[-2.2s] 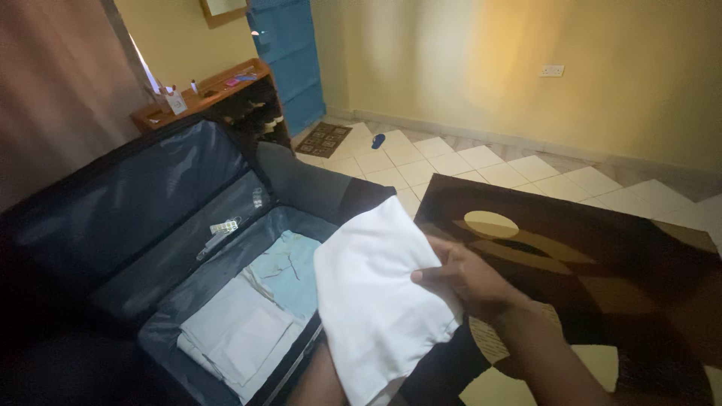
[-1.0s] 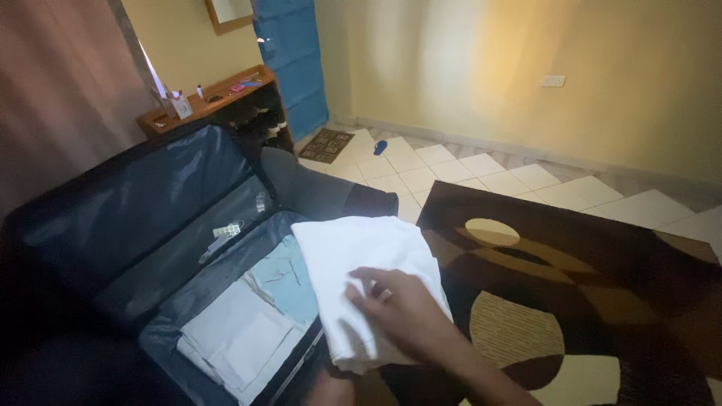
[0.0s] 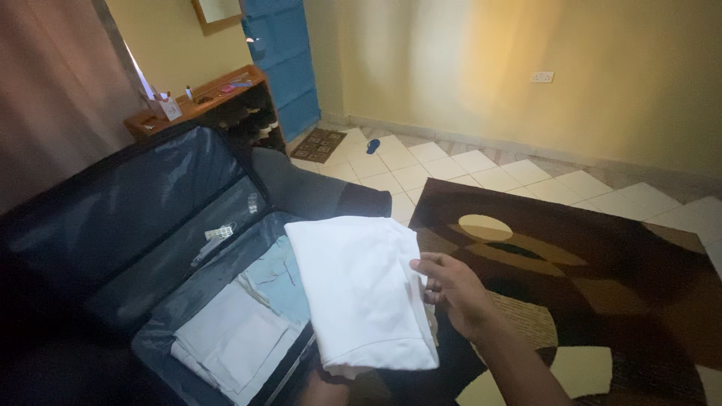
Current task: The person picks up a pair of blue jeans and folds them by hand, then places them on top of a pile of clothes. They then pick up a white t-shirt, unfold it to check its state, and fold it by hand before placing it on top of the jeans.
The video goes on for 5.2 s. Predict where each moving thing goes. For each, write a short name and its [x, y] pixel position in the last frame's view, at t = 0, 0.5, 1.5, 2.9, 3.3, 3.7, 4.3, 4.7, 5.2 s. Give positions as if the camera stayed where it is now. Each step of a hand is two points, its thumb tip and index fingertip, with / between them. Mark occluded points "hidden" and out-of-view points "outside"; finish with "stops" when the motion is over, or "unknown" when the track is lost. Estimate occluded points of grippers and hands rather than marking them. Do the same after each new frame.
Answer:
white t-shirt: [361, 293] [378, 297] [427, 255] [362, 289] [366, 294] [377, 291] [417, 277] [403, 281] [407, 288]
left hand: [338, 270]/[375, 266] [341, 275]/[381, 273] [344, 247]/[379, 246] [379, 269]/[371, 245] [394, 272]/[380, 246] [401, 284]/[391, 261] [360, 228]/[395, 229] [384, 233]/[397, 222] [401, 268]/[424, 237]
right hand: [416, 262]/[415, 259] [409, 270]/[406, 266] [437, 231]/[431, 219] [368, 269]/[366, 249] [384, 290]/[409, 245] [406, 276]/[400, 259] [433, 240]/[423, 238] [420, 253]/[403, 265] [429, 230]/[410, 241]

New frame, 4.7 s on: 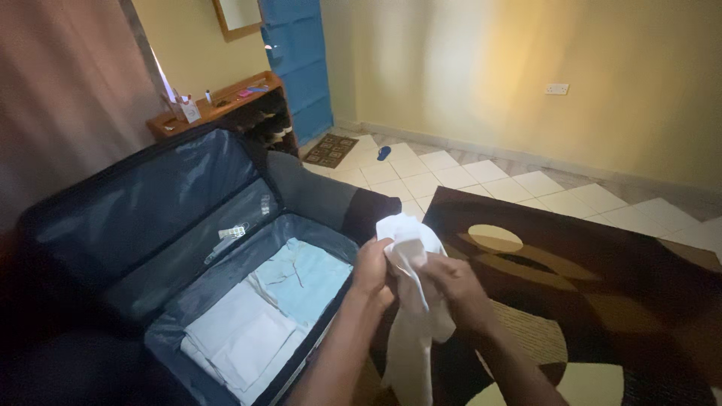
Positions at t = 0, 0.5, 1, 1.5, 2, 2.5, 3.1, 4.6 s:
white t-shirt: [412, 288] [416, 294] [412, 293] [404, 279] [412, 305] [408, 302] [419, 313] [435, 327]
left hand: [393, 240]/[406, 230] [410, 275]/[432, 245] [389, 254]/[403, 257] [402, 244]/[404, 217] [400, 245]/[407, 227] [335, 244]/[342, 230] [304, 229]/[306, 227] [341, 264]/[335, 275]
right hand: [429, 261]/[412, 271] [438, 238]/[418, 249] [439, 253]/[422, 253] [415, 273]/[407, 263] [416, 254]/[422, 253] [494, 237]/[488, 238] [533, 235]/[531, 231] [525, 257]/[524, 271]

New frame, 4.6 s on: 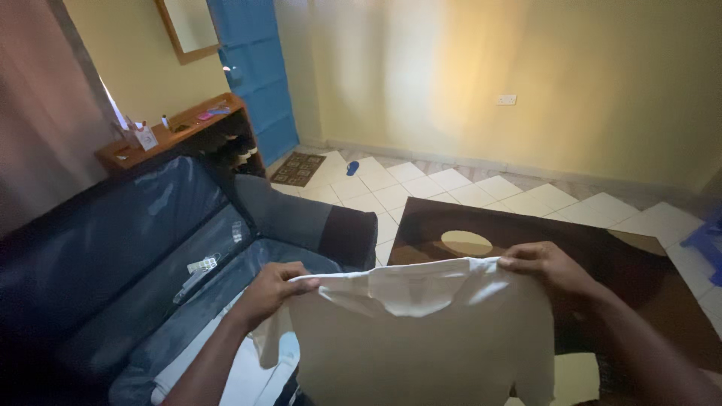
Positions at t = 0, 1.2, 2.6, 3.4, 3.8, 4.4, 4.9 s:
white t-shirt: [417, 338] [407, 336] [385, 335] [415, 327] [451, 307] [440, 328] [428, 318]
left hand: [318, 281]/[312, 293] [327, 261]/[332, 279] [383, 253]/[394, 254] [378, 300]/[381, 286] [368, 285]/[372, 290] [395, 274]/[405, 302] [420, 261]/[424, 261]
right hand: [500, 261]/[499, 274] [492, 260]/[485, 273] [412, 273]/[399, 259] [458, 249]/[447, 249] [500, 235]/[489, 239] [508, 241]/[503, 237] [467, 257]/[478, 258]

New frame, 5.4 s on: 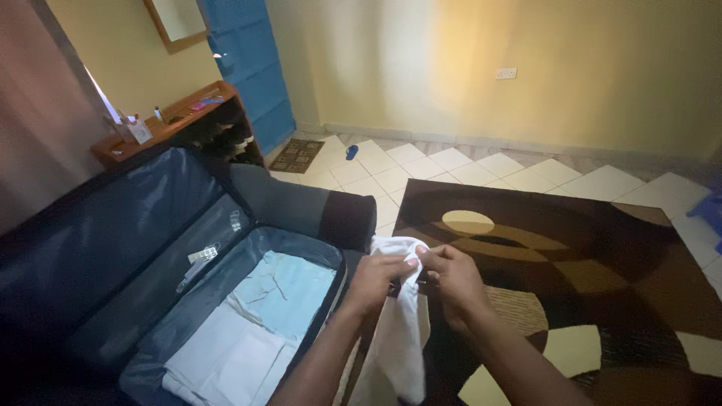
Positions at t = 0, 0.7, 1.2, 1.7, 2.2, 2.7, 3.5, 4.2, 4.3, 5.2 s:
white t-shirt: [395, 327] [410, 281] [407, 291] [416, 312] [417, 319] [402, 310] [400, 320] [441, 316] [445, 316] [445, 326]
left hand: [412, 263]/[420, 265] [300, 224]/[298, 222] [294, 226]/[295, 225] [288, 241]/[291, 252] [354, 260]/[360, 266] [397, 251]/[403, 252] [390, 257]/[403, 252] [372, 270]/[373, 271] [374, 268]/[372, 268] [361, 282]/[364, 279]
right hand: [421, 250]/[418, 260] [519, 214]/[519, 213] [529, 224]/[529, 218] [520, 247]/[519, 255] [492, 245]/[478, 252] [411, 272]/[416, 255] [427, 275]/[432, 250] [476, 267]/[462, 257] [483, 264]/[469, 252] [484, 268]/[478, 273]

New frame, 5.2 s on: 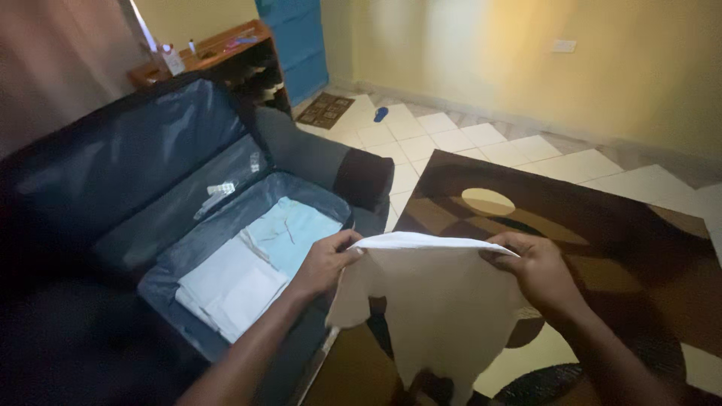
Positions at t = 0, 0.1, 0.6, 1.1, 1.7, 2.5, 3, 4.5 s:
white t-shirt: [440, 304] [437, 315] [401, 342] outside outside hidden hidden hidden
left hand: [362, 250]/[365, 247] [357, 258]/[362, 256] [320, 307]/[323, 302] outside/[246, 394] outside unknown
right hand: [490, 254]/[483, 258] [486, 257]/[480, 263] [443, 277]/[437, 285] [334, 355]/[346, 355] outside outside outside unknown

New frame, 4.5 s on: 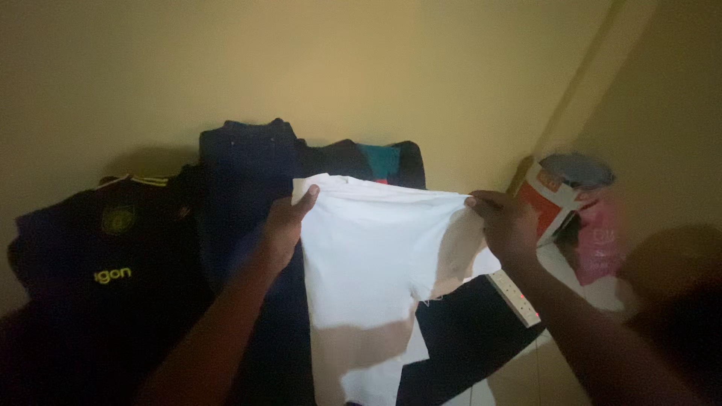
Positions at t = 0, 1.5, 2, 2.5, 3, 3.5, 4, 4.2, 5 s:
white t-shirt: [367, 276] [339, 157] [345, 177] [347, 178] [340, 185] stops
left hand: [317, 190]/[319, 210] [305, 132]/[299, 147] [340, 200]/[332, 179] [343, 198]/[337, 174] [343, 196]/[342, 183] [359, 211]/[364, 193] [433, 210]/[441, 219] [468, 207]/[487, 214] [677, 380]/[698, 382]
right hand: [470, 202]/[472, 200] [400, 125]/[400, 130] [348, 195]/[355, 177] [347, 201]/[354, 180] [360, 212]/[367, 186] [412, 221]/[413, 207] [466, 233]/[468, 223] [522, 250]/[523, 247] outside

